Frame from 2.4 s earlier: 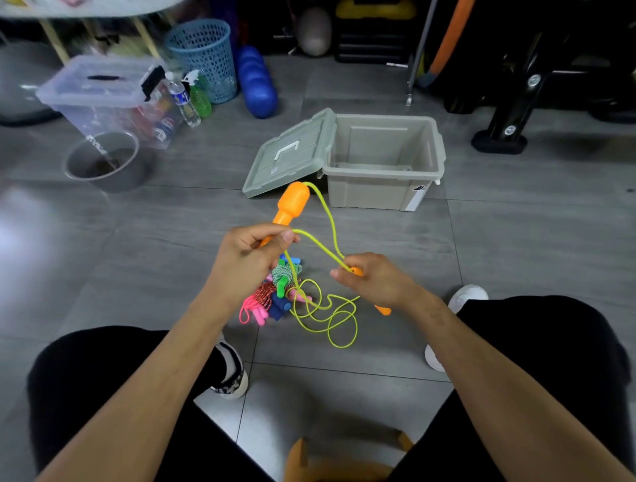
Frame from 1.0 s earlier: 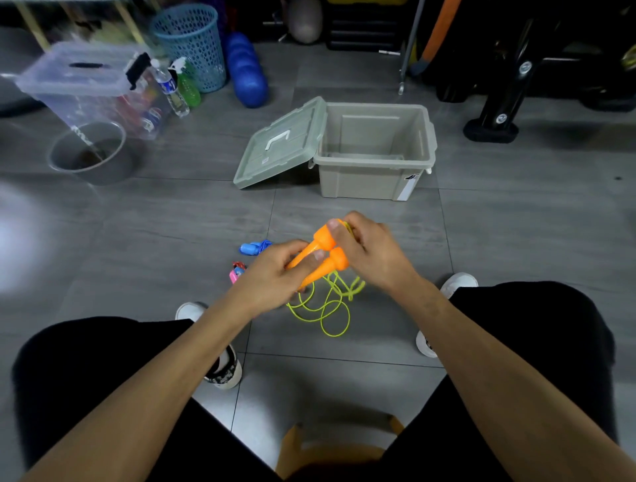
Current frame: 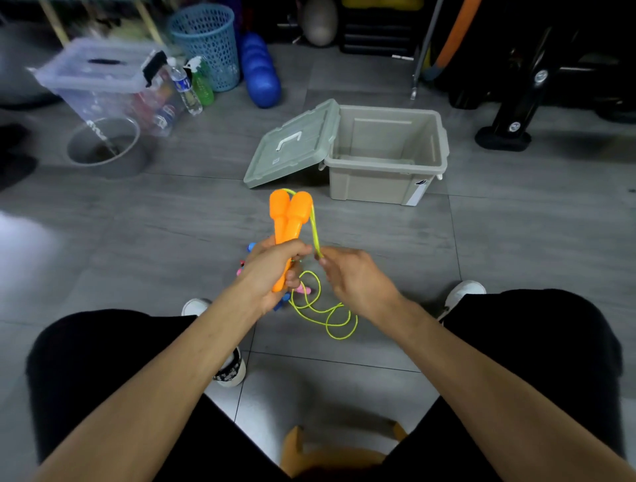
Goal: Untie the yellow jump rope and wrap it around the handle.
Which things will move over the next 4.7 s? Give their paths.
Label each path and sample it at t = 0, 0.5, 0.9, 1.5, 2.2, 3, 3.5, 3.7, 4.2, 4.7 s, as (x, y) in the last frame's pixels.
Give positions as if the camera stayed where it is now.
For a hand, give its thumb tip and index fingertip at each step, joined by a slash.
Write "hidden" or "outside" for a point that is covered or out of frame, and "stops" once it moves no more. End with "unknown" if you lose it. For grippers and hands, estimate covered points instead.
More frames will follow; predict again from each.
yellow jump rope with orange handles: (287, 230) (289, 244) (330, 273) (326, 291) (331, 282) (307, 242) (301, 246) (280, 236) (273, 224) (267, 224)
left hand: (307, 254)/(296, 253) (313, 244)/(304, 253) (333, 234)/(335, 281) (344, 319)/(331, 303) (342, 275)/(318, 290) (320, 256)/(311, 271) (310, 256)/(294, 271) (300, 236)/(285, 263) (293, 221)/(282, 240) (283, 212)/(285, 234)
right hand: (324, 262)/(322, 268) (328, 296)/(321, 292) (339, 269)/(349, 262) (321, 271)/(343, 270) (344, 236)/(362, 258) (364, 284)/(374, 260) (351, 234)/(353, 241) (351, 234)/(356, 245) (341, 236)/(345, 256) (305, 300)/(299, 294)

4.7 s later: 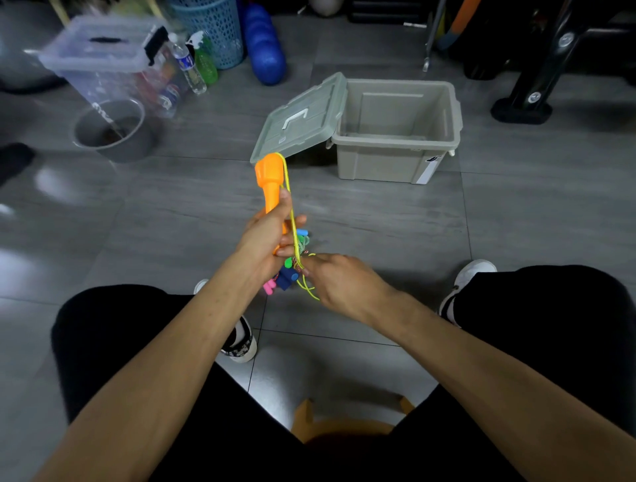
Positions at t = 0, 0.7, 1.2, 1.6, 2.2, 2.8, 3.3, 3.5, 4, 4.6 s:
yellow jump rope with orange handles: (273, 202) (354, 272) (308, 211) (303, 228) (338, 260) (309, 230) (338, 262) (331, 258) (295, 213) (335, 256)
left hand: (289, 189)/(292, 212) (361, 244)/(335, 284) (296, 196)/(292, 217) (306, 212)/(293, 231) (334, 243)/(321, 253) (318, 223)/(306, 221) (344, 262)/(335, 253) (331, 256)/(328, 249) (298, 214)/(288, 213) (344, 260)/(328, 249)
right hand: (312, 277)/(306, 271) (341, 247)/(352, 241) (349, 236)/(348, 249) (321, 261)/(320, 260) (365, 222)/(365, 228) (329, 259)/(333, 261) (342, 235)/(347, 231) (360, 226)/(363, 227) (332, 257)/(344, 263) (347, 235)/(353, 231)

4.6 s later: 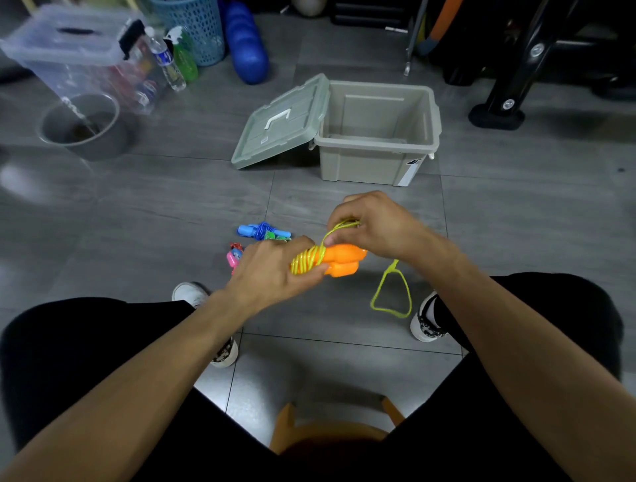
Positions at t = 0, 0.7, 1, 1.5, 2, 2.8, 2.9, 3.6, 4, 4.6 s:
yellow jump rope with orange handles: (316, 259) (297, 235) (322, 261) (300, 241) (303, 246) (292, 221) (285, 219) (327, 267) (314, 264) (294, 214)
left hand: (325, 263)/(309, 253) (304, 233)/(287, 230) (324, 260)/(312, 248) (302, 234)/(297, 240) (311, 250)/(291, 243) (293, 212)/(289, 232) (288, 209)/(283, 232) (317, 250)/(310, 259) (314, 252)/(305, 259) (310, 200)/(301, 227)
right hand: (327, 238)/(334, 234) (328, 250)/(331, 244) (328, 229)/(333, 231) (350, 222)/(353, 235) (328, 244)/(333, 237) (330, 247)/(327, 259) (326, 255)/(324, 264) (322, 239)/(328, 241) (327, 237)/(327, 242) (312, 236)/(322, 250)

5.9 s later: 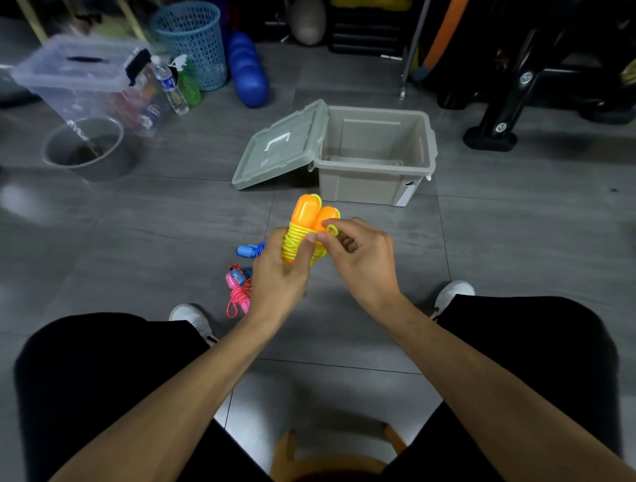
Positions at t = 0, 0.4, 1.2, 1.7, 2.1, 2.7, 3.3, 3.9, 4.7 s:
yellow jump rope with orange handles: (303, 241) (310, 248) (300, 245) (300, 246) (305, 255) (307, 252) (310, 259) (312, 269) (298, 272)
left hand: (313, 233)/(309, 241) (305, 239)/(311, 247) (284, 235)/(292, 249) (284, 234)/(290, 245) (296, 238)/(300, 250) (305, 249)/(307, 230) (303, 246)/(310, 246) (310, 248)/(305, 241) (302, 257)/(303, 249)
right hand: (321, 232)/(321, 227) (327, 230)/(327, 227) (314, 248)/(319, 220) (310, 255)/(314, 221) (309, 270)/(315, 247) (319, 256)/(318, 240) (324, 246)/(316, 240) (325, 252)/(312, 244) (311, 248)/(313, 247)

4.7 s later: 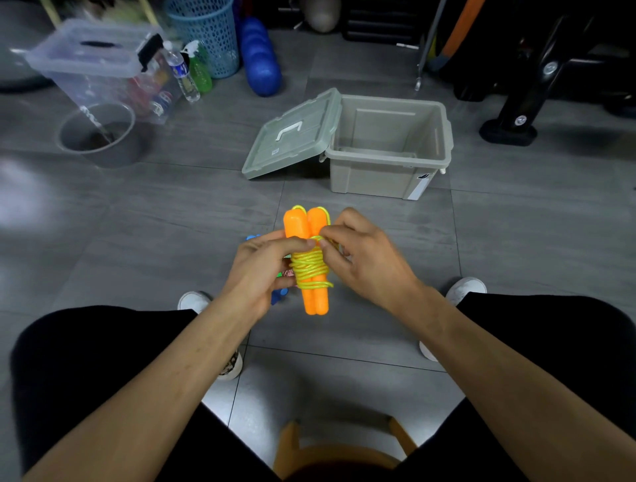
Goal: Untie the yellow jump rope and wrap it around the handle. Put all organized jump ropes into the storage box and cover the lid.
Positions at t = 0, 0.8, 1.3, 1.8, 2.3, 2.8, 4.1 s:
yellow jump rope with orange handles: (310, 261) (318, 250) (313, 258) (301, 267) (316, 261) (318, 275) (356, 202)
navy jump rope with red patterned cord: (277, 294) (277, 294) (277, 294) (277, 294) (277, 294) (277, 294) (307, 199)
left hand: (314, 247)/(315, 238) (325, 241)/(308, 233) (318, 238)/(312, 231) (303, 228)/(295, 243) (296, 224)/(299, 241) (259, 278)/(261, 282) (305, 197)/(303, 203)
right hand: (324, 237)/(325, 236) (337, 238)/(344, 242) (325, 244)/(337, 247) (325, 259)/(339, 269) (323, 273)/(334, 270) (310, 272)/(326, 282) (354, 173)/(355, 188)

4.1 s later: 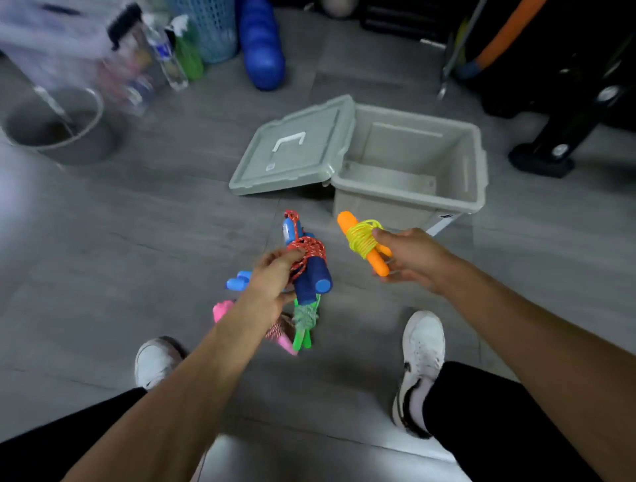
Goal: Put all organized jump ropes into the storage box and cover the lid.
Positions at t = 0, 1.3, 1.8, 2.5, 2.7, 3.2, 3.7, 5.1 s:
yellow jump rope with orange handles: (365, 240) (390, 167) stops
navy jump rope with red patterned cord: (306, 255) (366, 174) stops
green jump rope: (305, 317) (305, 317) (317, 317) (381, 257) (419, 209) (445, 157) (445, 178) (445, 178)
light pink jump rope with striped cord: (279, 331) (279, 331) (279, 331) (308, 274) (331, 231) (355, 166) (357, 150) (357, 150)
hot pink jump rope: (223, 312) (223, 312) (223, 312) (223, 312) (223, 312) (223, 312) (223, 312) (277, 263)
light blue jump rope with blue cord: (240, 281) (240, 281) (240, 281) (240, 281) (240, 281) (240, 281) (240, 281) (318, 227)
left hand: (303, 252)/(300, 254) (281, 308)/(288, 304) (267, 333)/(267, 331) (328, 265)/(323, 266) (355, 215)/(351, 226) (375, 161)/(374, 170) (308, 242)/(314, 237) (283, 253)/(287, 252)
right hand: (371, 232)/(370, 250) (334, 313)/(336, 307) (313, 327)/(333, 315) (376, 257)/(377, 252) (407, 206)/(407, 214) (432, 173)/(436, 169) (362, 242)/(362, 233) (337, 234)/(338, 226)

